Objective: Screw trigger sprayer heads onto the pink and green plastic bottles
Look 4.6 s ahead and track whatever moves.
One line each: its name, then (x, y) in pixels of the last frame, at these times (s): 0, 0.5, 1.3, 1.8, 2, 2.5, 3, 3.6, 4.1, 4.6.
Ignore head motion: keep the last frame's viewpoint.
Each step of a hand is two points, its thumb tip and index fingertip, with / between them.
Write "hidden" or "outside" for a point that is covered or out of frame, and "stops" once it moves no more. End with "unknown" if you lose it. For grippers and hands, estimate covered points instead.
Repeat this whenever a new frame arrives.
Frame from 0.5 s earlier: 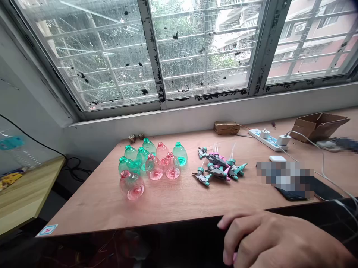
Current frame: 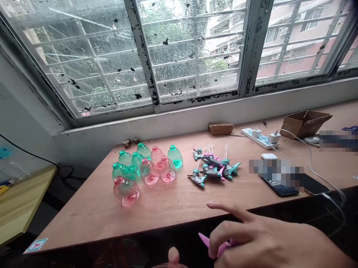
pink plastic bottle: hidden (162, 235) (153, 188) (153, 188) (153, 188) (153, 188) (153, 188) (153, 188) (167, 187) (181, 188)
pink and gray trigger sprayer head: (217, 245) (241, 171) hidden hidden hidden hidden hidden (227, 155) (229, 157) (252, 177)
teal and gray trigger sprayer head: (197, 179) (197, 179) (197, 173) (208, 160) (209, 164) stops
right hand: outside (244, 173)/(232, 162) (192, 179)/(193, 163) (205, 178)/(202, 167) (209, 195)/(207, 181) (210, 194)/(207, 181) (210, 193)/(207, 181) (223, 158)/(223, 149) (225, 158)/(223, 151) (240, 178)/(241, 171)

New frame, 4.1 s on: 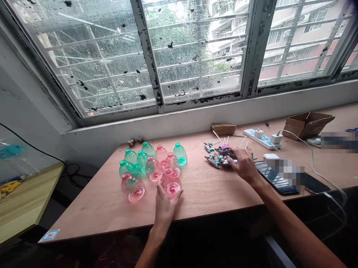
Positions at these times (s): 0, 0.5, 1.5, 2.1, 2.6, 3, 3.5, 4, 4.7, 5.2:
pink plastic bottle: (171, 183) (186, 184) (193, 186) (194, 190) (194, 189) (193, 189) (195, 190) (194, 189) stops
pink and gray trigger sprayer head: (232, 155) (254, 173) (220, 184) (221, 186) (222, 187) (222, 186) (222, 188) (222, 186) (223, 183) (224, 184)
left hand: (180, 189)/(162, 174) (183, 193)/(175, 176) (193, 197)/(177, 174) (194, 200)/(182, 176) (194, 200)/(183, 176) (195, 201)/(182, 176) (195, 202)/(182, 176) (197, 206)/(178, 176) (194, 200)/(184, 175) (196, 203)/(181, 177)
right hand: (228, 156)/(226, 149) (243, 174)/(244, 168) (213, 187)/(211, 181) (213, 189)/(211, 185) (213, 192)/(213, 188) (213, 191)/(211, 186) (213, 192)/(211, 186) (213, 189)/(212, 185) (215, 186)/(214, 184) (215, 185)/(215, 184)

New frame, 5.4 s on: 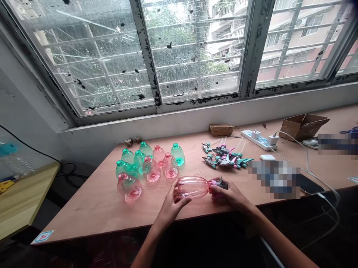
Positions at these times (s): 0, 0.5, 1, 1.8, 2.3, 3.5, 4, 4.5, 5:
left hand: (190, 197)/(182, 179) (191, 202)/(177, 175) (190, 202)/(176, 175) (192, 203)/(177, 175) stops

